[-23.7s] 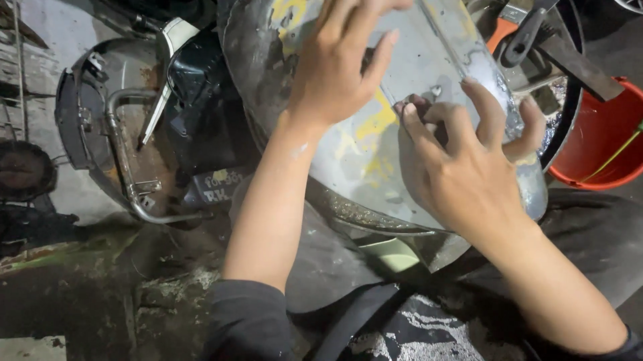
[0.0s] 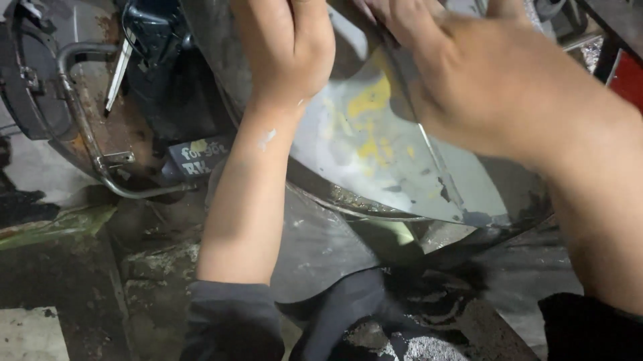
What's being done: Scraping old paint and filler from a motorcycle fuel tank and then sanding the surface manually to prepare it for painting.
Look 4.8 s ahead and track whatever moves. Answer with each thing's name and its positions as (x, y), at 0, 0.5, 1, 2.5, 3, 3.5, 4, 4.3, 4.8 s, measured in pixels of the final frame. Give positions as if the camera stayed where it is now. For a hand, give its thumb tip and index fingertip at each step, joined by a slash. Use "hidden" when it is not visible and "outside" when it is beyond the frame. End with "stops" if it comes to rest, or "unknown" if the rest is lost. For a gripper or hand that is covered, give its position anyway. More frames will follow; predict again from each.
grey motorcycle fuel tank with yellow patches: hidden hidden (398, 59) (386, 52) (382, 59) (385, 56) (385, 56) (380, 46) (352, 44)
folded reddish-brown sandpaper: (376, 14) (457, 151) (501, 184) (443, 105) (473, 206) (472, 147) (487, 167) (499, 98) (522, 90)
right hand: (420, 75)/outside (457, 214)/(455, 156) (532, 213)/(515, 195) (440, 150)/(444, 134) (449, 258)/(462, 221) (428, 218)/(456, 169) (486, 227)/(468, 220) (496, 189)/(555, 123) (472, 192)/(503, 133)

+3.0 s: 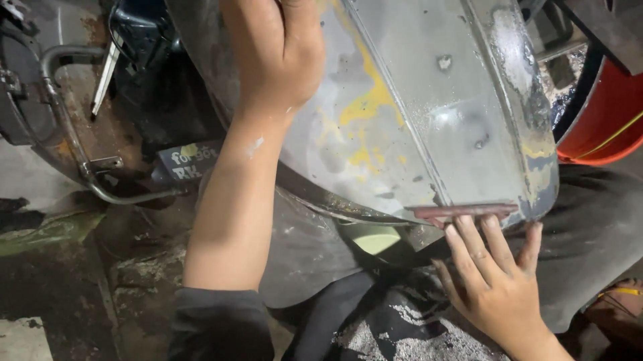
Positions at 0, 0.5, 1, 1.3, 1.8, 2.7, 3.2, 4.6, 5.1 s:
grey motorcycle fuel tank with yellow patches: (390, 75) (393, 72) (393, 72) (386, 60) (354, 53) (353, 38) (347, 38) (351, 35) (344, 36)
folded reddish-brown sandpaper: (464, 213) (466, 157) (482, 177) (499, 113) (519, 105) hidden hidden hidden hidden
left hand: outside (417, 52)/(418, 16) (484, 178)/(484, 179) (499, 119)/(525, 110) (499, 141)/(510, 112) (515, 156)/(549, 127) (507, 130)/(522, 128) (522, 196)/(527, 192) (543, 147)/(525, 165)
right hand: (440, 263)/(454, 227) (423, 225)/(451, 178) (478, 234)/(461, 228) (489, 197)/(546, 135) (465, 199)/(494, 142) (495, 207)/(466, 166) (487, 207)/(475, 176) (489, 210)/(482, 189) (476, 222)/(458, 181)

